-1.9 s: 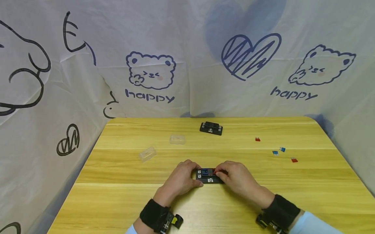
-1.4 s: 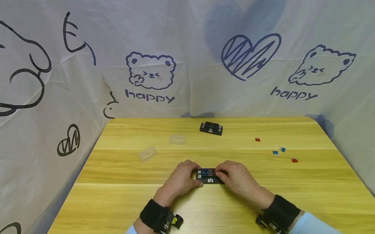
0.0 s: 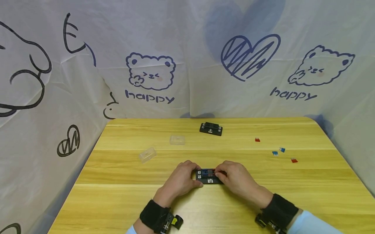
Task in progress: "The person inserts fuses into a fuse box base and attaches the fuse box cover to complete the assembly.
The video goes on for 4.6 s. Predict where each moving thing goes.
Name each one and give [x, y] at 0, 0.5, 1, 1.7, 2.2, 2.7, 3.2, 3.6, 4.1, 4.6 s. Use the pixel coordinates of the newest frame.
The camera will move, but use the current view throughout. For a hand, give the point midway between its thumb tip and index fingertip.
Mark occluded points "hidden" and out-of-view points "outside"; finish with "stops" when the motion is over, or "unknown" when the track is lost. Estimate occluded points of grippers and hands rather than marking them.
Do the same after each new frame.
left hand: [200, 174] [200, 174] [200, 175] [200, 174] [200, 174] [200, 174] [200, 173] [187, 166] [149, 149] [146, 154]
right hand: [212, 170] [212, 170] [212, 171] [212, 170] [213, 171] [217, 167] [219, 166] stops

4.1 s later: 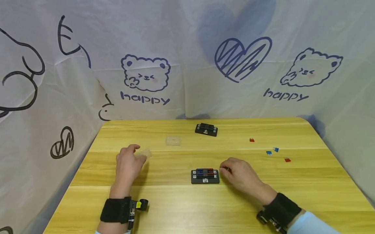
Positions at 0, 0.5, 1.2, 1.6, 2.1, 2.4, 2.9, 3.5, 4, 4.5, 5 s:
clear plastic fuse box cover: [144, 155] [143, 155] [158, 154] [191, 161] [205, 167] [205, 169] [205, 171] stops
left hand: [144, 150] [141, 155] [157, 154] [187, 160] [200, 165] [199, 166] [198, 168] stops
right hand: [217, 167] [217, 167] [215, 165] [210, 164] [208, 164] [209, 165] [208, 167] stops

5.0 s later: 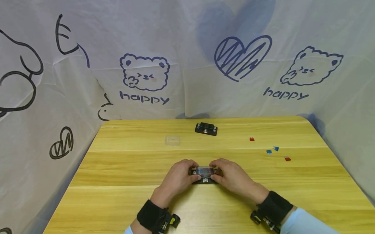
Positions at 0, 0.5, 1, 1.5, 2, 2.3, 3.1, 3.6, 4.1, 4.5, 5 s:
black fuse box base: [205, 179] [206, 177] [203, 174] [183, 169] [156, 162] [148, 159] [145, 157] [144, 157] [151, 157] [154, 157] [154, 157]
clear plastic fuse box cover: [204, 172] [206, 171] [203, 170] [182, 164] [155, 158] [146, 154] [143, 152] [143, 152] [150, 152] [152, 152] [153, 152]
left hand: [198, 169] [202, 171] [198, 170] [178, 165] [153, 158] [144, 154] [137, 150] [137, 150] [145, 152] [148, 151] [156, 147]
right hand: [208, 168] [208, 168] [211, 168] [211, 167] [212, 168] [212, 167] [213, 168] [213, 168] [213, 167] [214, 165] [215, 149]

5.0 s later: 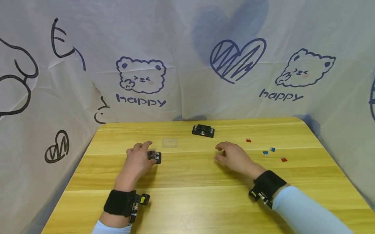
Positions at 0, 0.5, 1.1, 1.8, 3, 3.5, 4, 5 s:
black fuse box base: [203, 131] [203, 131] [203, 130] [204, 137] [203, 177] [202, 180] stops
left hand: [153, 150] [156, 152] [176, 160] [188, 175] [191, 174] [193, 178] stops
right hand: [212, 151] [213, 138] [207, 129] [207, 138] [207, 174] [206, 178] [207, 178] [252, 146]

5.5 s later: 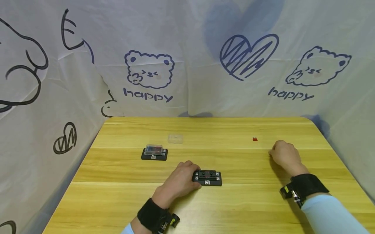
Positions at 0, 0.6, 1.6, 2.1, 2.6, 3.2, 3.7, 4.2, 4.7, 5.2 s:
blue blade fuse: [270, 153] hidden [202, 166] [202, 170] stops
right hand: [265, 150] [255, 148] [202, 164] [200, 166] stops

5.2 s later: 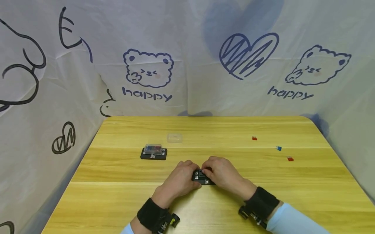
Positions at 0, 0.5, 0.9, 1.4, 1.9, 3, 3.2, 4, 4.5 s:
blue blade fuse: [279, 148] [279, 148] [279, 148] hidden hidden [274, 150] [267, 150] [221, 157] [204, 170]
right hand: [201, 168] [207, 166] [221, 156] [252, 144] [273, 147] [269, 148] [263, 146] [219, 155] [204, 167]

